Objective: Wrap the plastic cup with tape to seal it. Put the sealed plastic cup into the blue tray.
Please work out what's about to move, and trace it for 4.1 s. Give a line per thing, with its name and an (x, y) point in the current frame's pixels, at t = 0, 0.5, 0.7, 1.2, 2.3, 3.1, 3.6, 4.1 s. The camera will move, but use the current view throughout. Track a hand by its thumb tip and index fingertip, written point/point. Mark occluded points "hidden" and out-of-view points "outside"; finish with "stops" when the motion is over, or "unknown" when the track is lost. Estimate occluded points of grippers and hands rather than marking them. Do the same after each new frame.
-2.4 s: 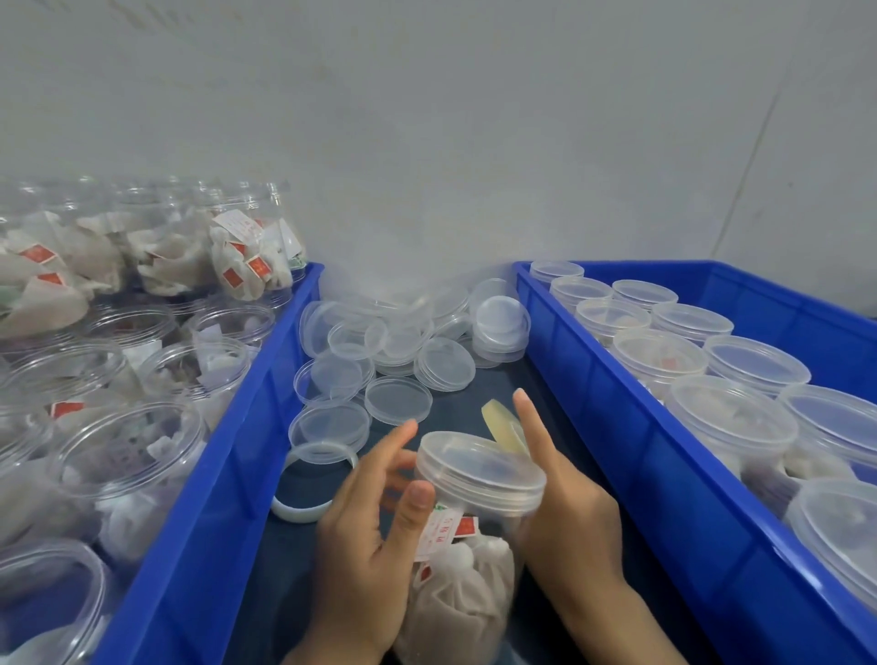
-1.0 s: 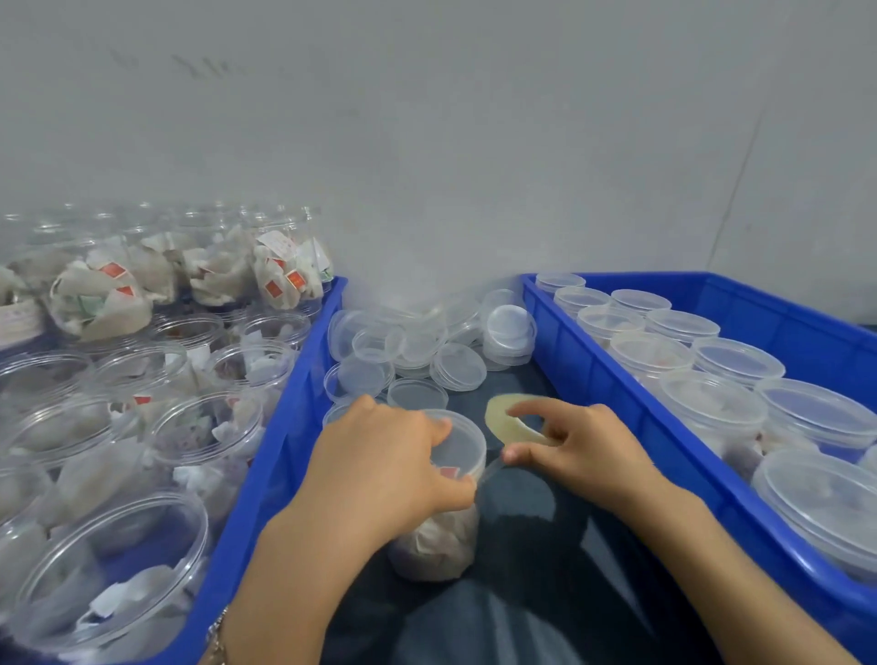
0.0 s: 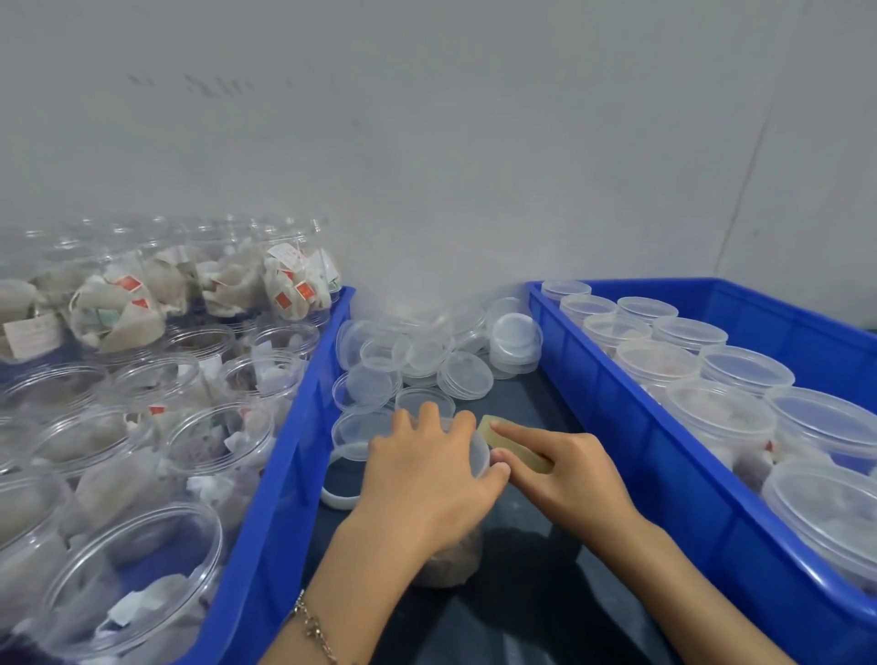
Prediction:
lidded clear plastic cup of tea bags: (447, 521) (437, 514) (430, 510) (466, 534) (480, 527) outside outside outside
roll of clear yellowish tape: (514, 444) (491, 428) (469, 411) (485, 388) (531, 468) stops
left hand: (504, 455)/(465, 429) (478, 440)/(455, 418) (469, 437)/(447, 412) (513, 470)/(486, 434) (408, 476)/(426, 452) outside outside/(861, 445) (860, 432)/(826, 375)
right hand: (489, 454)/(486, 420) (473, 423)/(470, 405) (462, 410)/(458, 400) (470, 383)/(473, 372) (456, 525)/(470, 416) outside outside (802, 386)/(806, 359)

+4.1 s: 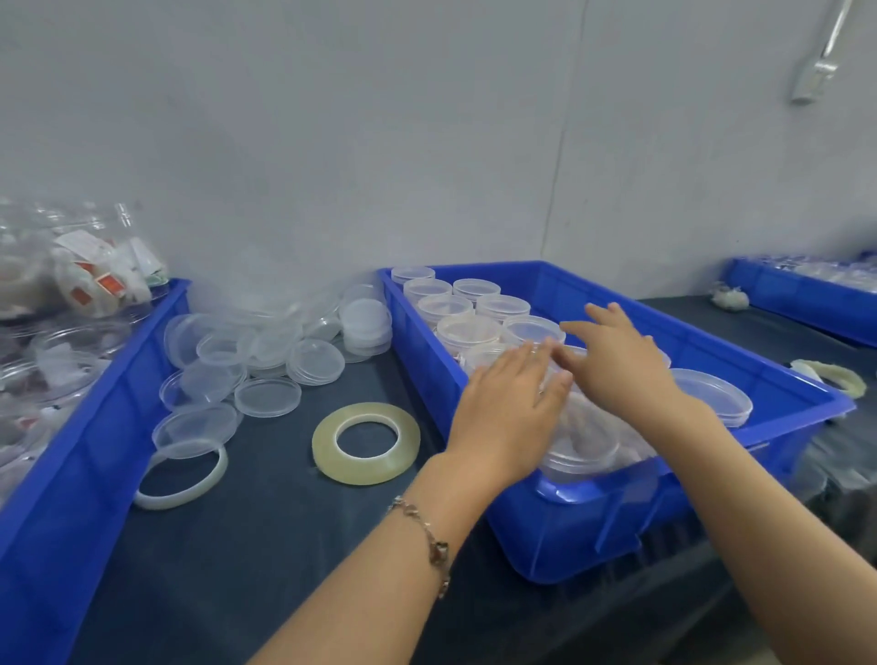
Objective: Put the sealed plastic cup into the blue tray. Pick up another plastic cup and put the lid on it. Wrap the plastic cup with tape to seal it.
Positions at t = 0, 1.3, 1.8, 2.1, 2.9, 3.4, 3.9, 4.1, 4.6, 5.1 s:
clear plastic cup of tea bags: hidden outside outside outside (248, 438) (239, 442) (237, 441) (240, 438) (249, 444) (236, 458)
translucent round plastic lid: (317, 359) (317, 359) (317, 359) (317, 359) (317, 359) (317, 359) (310, 359) (330, 342) (274, 399) (262, 408)
left hand: (563, 367)/(554, 329) outside outside outside (313, 450)/(244, 434) (297, 484)/(235, 441) (292, 483)/(237, 438) (297, 479)/(238, 438) (301, 470)/(232, 437) (297, 474)/(229, 446)
right hand: (548, 340)/(558, 319) outside outside outside (243, 492)/(266, 422) (323, 392)/(308, 381) (289, 377)/(293, 377) (330, 325)/(324, 315) (235, 376)/(208, 368) (170, 431)/(153, 402)

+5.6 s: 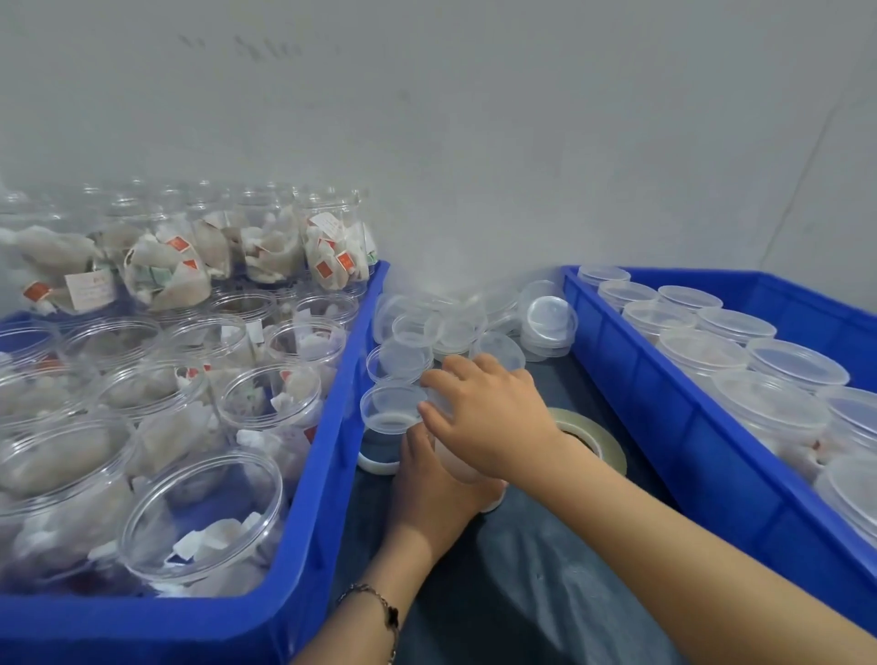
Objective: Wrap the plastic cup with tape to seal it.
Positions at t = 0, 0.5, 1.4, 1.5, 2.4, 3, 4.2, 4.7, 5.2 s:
roll of clear yellowish tape: (586, 441) (586, 441) (586, 441) (586, 441) (586, 441) (586, 441) (586, 441) (569, 450) (575, 469)
clear plastic cup of tea bags: (469, 450) (474, 440) (471, 455) (469, 454) (470, 448) (473, 453) (471, 451) (471, 436) (470, 430)
left hand: (508, 477)/(448, 426) (510, 474)/(446, 422) (502, 477)/(463, 437) (503, 476)/(461, 430) (507, 480)/(446, 432) (512, 479)/(461, 423) (510, 477)/(467, 424) (508, 480)/(440, 418) (558, 502)/(531, 501)
right hand: (419, 397)/(424, 373) (436, 379)/(418, 355) (422, 403)/(423, 379) (422, 398)/(426, 380) (428, 392)/(420, 382) (408, 387)/(476, 394) (422, 393)/(429, 368) (522, 472)/(545, 470) (580, 448)/(575, 481)

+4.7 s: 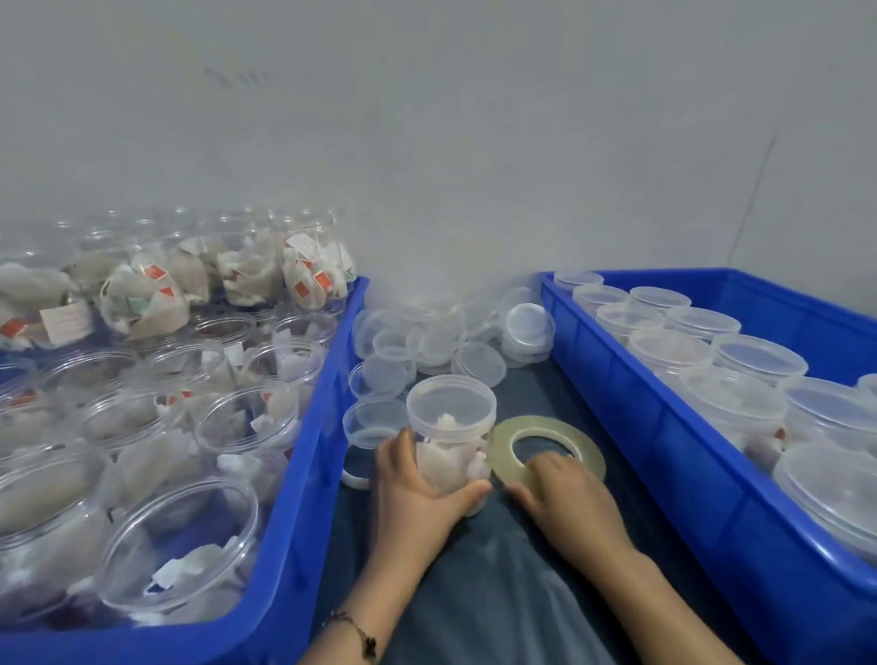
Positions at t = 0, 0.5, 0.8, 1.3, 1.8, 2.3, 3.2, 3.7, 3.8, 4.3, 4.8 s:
roll of clear yellowish tape: (547, 454) (553, 473) (549, 472) (542, 467) (574, 407) (542, 421) (535, 428) (536, 418) (537, 420) (536, 417) (544, 411)
clear plastic cup of tea bags: (451, 446) (446, 440) (446, 440) (446, 440) (446, 440) (446, 440) (446, 440) (445, 440) (445, 440) (477, 493) (507, 518)
translucent round plastic lid: (451, 404) (444, 398) (444, 398) (444, 398) (444, 398) (444, 398) (444, 398) (444, 398) (445, 399) (486, 419) (523, 439)
left hand: (489, 488)/(421, 430) (534, 506)/(510, 507) (525, 502)/(521, 506) (507, 466)/(495, 482) (427, 427)/(424, 442) (413, 426)/(406, 438) (422, 422)/(396, 424) (478, 464)/(398, 394) (486, 465)/(415, 395) (499, 516)/(463, 438) (503, 533)/(504, 454)
right hand: (503, 479)/(526, 475) (557, 451)/(554, 484) (550, 457)/(562, 500) (549, 455)/(538, 459) (543, 434)/(585, 371) (529, 422)/(581, 359) (511, 413)/(575, 374) (523, 434)/(563, 397) (540, 438)/(561, 417) (545, 426)/(560, 426) (521, 444)/(534, 383)

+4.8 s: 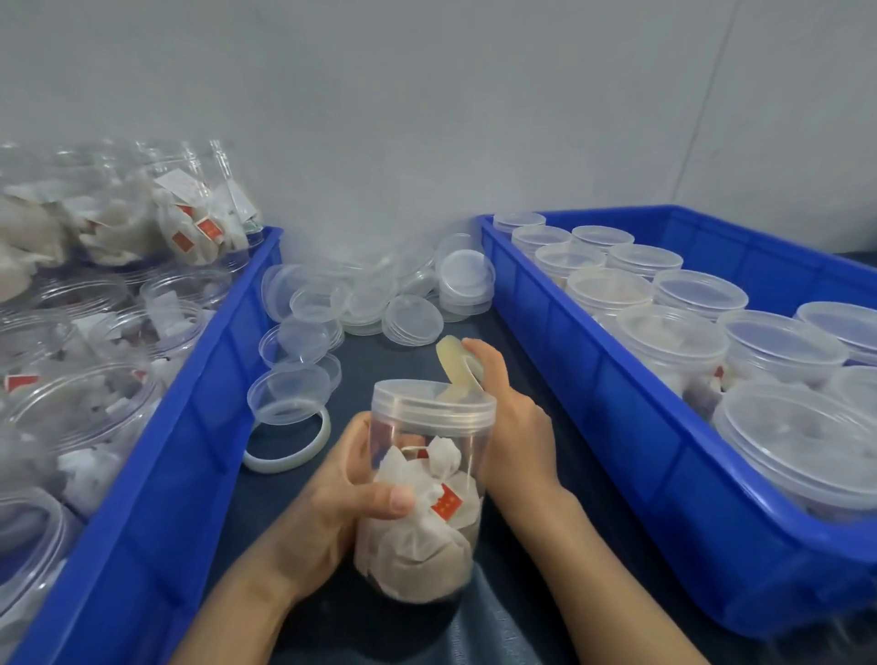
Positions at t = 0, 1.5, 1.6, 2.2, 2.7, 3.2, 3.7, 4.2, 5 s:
roll of clear yellowish tape: (463, 367) (479, 368) (493, 358) (437, 384) (433, 378) (439, 392) (477, 364) (427, 367) (463, 354)
clear plastic cup of tea bags: (425, 494) (310, 439) (314, 441) (379, 491) (389, 493) (365, 465) (318, 446) (374, 468) (346, 454)
translucent round plastic lid: (433, 403) (313, 375) (313, 377) (381, 392) (396, 400) (359, 379) (311, 370) (376, 375) (343, 371)
left hand: (411, 518)/(424, 419) (376, 438)/(252, 363) (376, 432)/(248, 365) (398, 478)/(380, 387) (340, 402)/(367, 370) (411, 466)/(339, 370) (382, 444)/(247, 355) (403, 478)/(336, 359) (406, 449)/(324, 356)
right hand: (447, 406)/(459, 336) (476, 382)/(485, 358) (485, 379)/(486, 351) (438, 396)/(442, 373) (437, 429)/(443, 392) (450, 424)/(431, 382) (497, 399)/(465, 350) (454, 410)/(435, 353) (485, 397)/(482, 336)

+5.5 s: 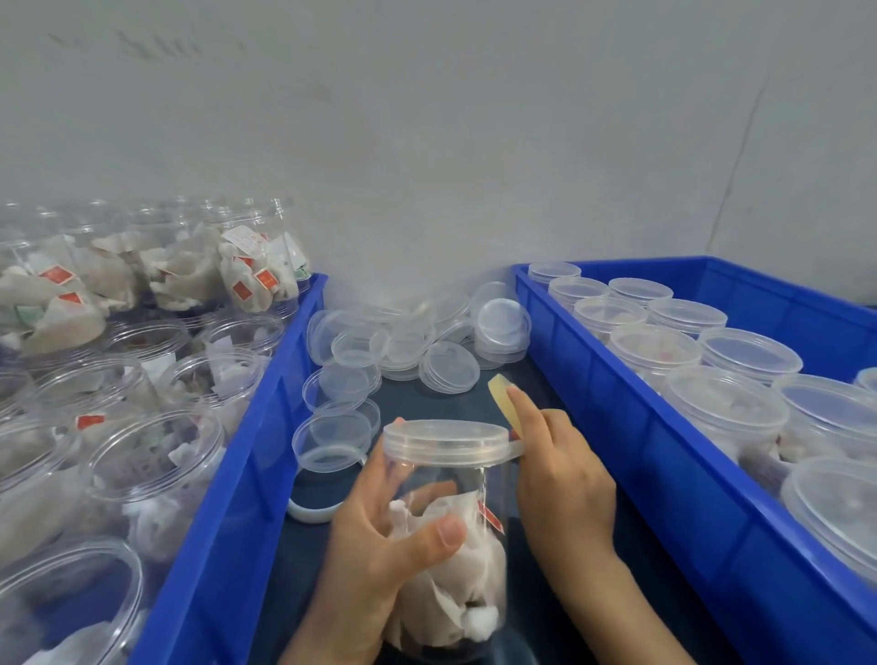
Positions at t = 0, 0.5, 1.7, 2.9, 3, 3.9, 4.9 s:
roll of clear yellowish tape: (506, 404) (494, 426) (480, 410) (562, 444) (574, 441) (498, 421) (479, 416)
clear plastic cup of tea bags: (447, 542) (438, 540) (418, 531) (433, 529) (433, 531) (437, 520) (435, 511)
translucent round plastic lid: (447, 440) (446, 448) (415, 451) (449, 450) (450, 449) (444, 436) (438, 428)
left hand: (494, 561)/(455, 422) (384, 453)/(372, 405) (434, 498)/(413, 420) (495, 475)/(458, 395) (496, 476)/(460, 395) (482, 424)/(438, 415) (478, 409)/(433, 413)
right hand: (530, 468)/(519, 396) (505, 470)/(504, 417) (464, 424)/(459, 358) (494, 506)/(501, 393) (508, 491)/(513, 402) (472, 430)/(462, 394) (460, 405)/(452, 381)

